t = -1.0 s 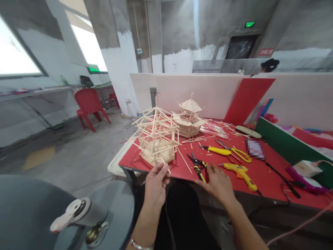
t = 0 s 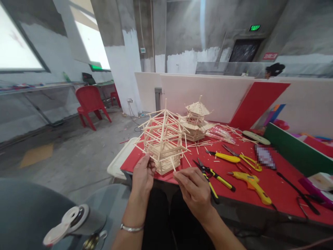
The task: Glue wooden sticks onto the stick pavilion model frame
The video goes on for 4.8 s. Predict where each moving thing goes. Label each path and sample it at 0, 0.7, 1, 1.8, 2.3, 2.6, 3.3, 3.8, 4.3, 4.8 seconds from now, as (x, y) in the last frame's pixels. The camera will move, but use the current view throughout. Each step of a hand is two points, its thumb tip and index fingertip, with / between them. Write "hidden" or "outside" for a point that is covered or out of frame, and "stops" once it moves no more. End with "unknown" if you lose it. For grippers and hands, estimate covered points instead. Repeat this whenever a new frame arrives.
short wooden stick: (173, 166) (178, 163) (177, 163) (176, 163) (176, 163) (177, 163) (176, 164) (176, 163) (185, 169) (194, 171)
left hand: (151, 153)/(152, 154) (176, 166)/(175, 173) (176, 166)/(176, 172) (175, 168)/(177, 172) (175, 169)/(177, 171) (176, 168)/(178, 170) (177, 170)/(176, 173) (178, 170)/(175, 174) (187, 174)/(184, 177) (200, 182)/(196, 180)
right hand: (180, 178)/(172, 173) (186, 174)/(179, 169) (184, 175)/(177, 169) (182, 175)/(176, 169) (182, 174)/(176, 168) (182, 174)/(176, 168) (183, 173)/(176, 168) (183, 174)/(177, 168) (190, 183)/(187, 174) (201, 182)/(197, 179)

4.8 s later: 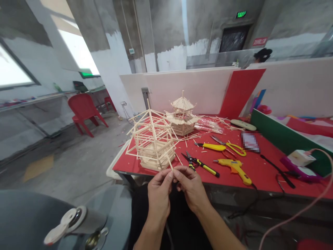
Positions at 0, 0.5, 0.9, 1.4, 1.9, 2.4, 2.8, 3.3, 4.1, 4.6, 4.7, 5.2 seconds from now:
short wooden stick: (170, 163) (173, 167) (185, 189) (182, 162) (187, 153) (193, 150) (194, 151) (194, 154) (189, 159) (187, 161) (182, 162) (183, 175)
black and yellow snips: (197, 163) (197, 163) (197, 163) (194, 165) (215, 171) (204, 166) (202, 165) (203, 164) (202, 165) (195, 157) (195, 155) (196, 158)
left hand: (174, 173)/(173, 171) (176, 177)/(176, 175) (185, 191)/(184, 193) (183, 162)/(182, 163) (189, 154)/(188, 156) (193, 151)/(193, 155) (192, 152)/(195, 159) (195, 152)/(195, 161) (195, 153)/(193, 159) (186, 156)/(187, 163) (182, 160)/(183, 167) (183, 177)/(183, 181)
right hand: (175, 172)/(174, 170) (179, 174)/(176, 172) (191, 192)/(184, 194) (198, 182)/(203, 163) (221, 186)/(209, 178) (214, 184)/(201, 172) (212, 182)/(198, 167) (213, 184)/(199, 162) (209, 182)/(202, 171) (198, 165)/(202, 156) (195, 160)/(201, 152) (215, 166)/(212, 163)

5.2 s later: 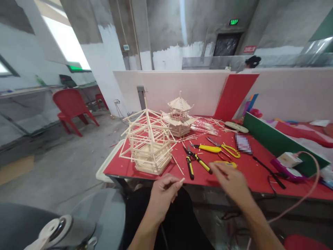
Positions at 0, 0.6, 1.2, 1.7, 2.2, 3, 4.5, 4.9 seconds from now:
short wooden stick: (181, 181) (140, 177) (141, 165) (141, 162) hidden hidden hidden (157, 179)
yellow hot glue gun: (227, 165) (235, 163) (179, 150) (174, 149) (174, 149) (175, 150) (232, 173) (233, 174)
left hand: (182, 183)/(181, 186) (144, 179)/(142, 177) (140, 167)/(140, 162) (139, 166)/(141, 160) (140, 166)/(135, 158) (140, 167)/(138, 163) (151, 169)/(155, 165) (153, 188)/(158, 181)
right hand: (213, 169)/(209, 167) (236, 174)/(237, 169) (177, 159)/(186, 152) (177, 156)/(181, 152) (178, 157)/(181, 151) (179, 158)/(182, 152) (228, 173)/(236, 171) (161, 184)/(157, 183)

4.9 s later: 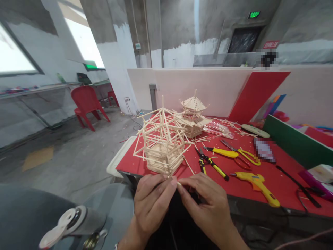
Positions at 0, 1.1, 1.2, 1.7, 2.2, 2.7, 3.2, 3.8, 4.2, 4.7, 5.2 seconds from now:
short wooden stick: (177, 183) (166, 160) (167, 160) (167, 160) (168, 160) (167, 160) (167, 158) (167, 158) (167, 158) hidden hidden
left hand: (171, 191)/(180, 185) (165, 157)/(169, 158) (166, 158)/(169, 157) (168, 158)/(172, 157) (169, 159)/(172, 158) (168, 161)/(169, 157) (166, 166)/(169, 165) (164, 167)/(167, 166) (164, 169)/(166, 166) (161, 180)/(155, 174) (154, 171)/(150, 166)
right hand: (181, 188)/(177, 187) (172, 167)/(170, 163) (172, 166)/(170, 163) (172, 166)/(172, 160) (171, 166)/(172, 158) (173, 169)/(173, 161) (176, 170)/(170, 158) (176, 172)/(168, 158) (176, 172)/(169, 158) (187, 159)/(185, 147) unknown

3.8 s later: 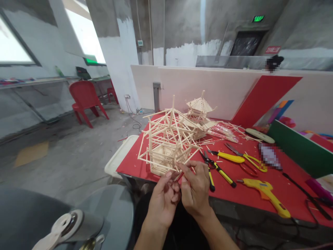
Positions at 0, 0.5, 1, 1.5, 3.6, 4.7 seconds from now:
left hand: (171, 173)/(175, 171) (172, 174)/(173, 171) (167, 186)/(160, 179) (160, 175)/(154, 169) unknown
right hand: (186, 179)/(177, 163) (186, 179)/(178, 163) (193, 163)/(191, 150) unknown

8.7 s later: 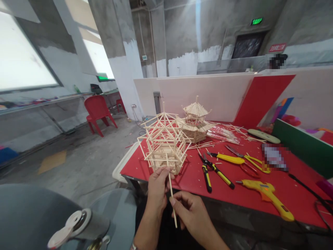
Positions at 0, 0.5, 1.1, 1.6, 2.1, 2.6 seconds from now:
right hand: (171, 197)/(169, 206) (171, 198)/(170, 208) (170, 200)/(168, 208) (171, 199)/(168, 207) (169, 193)/(165, 199) (167, 189)/(164, 195)

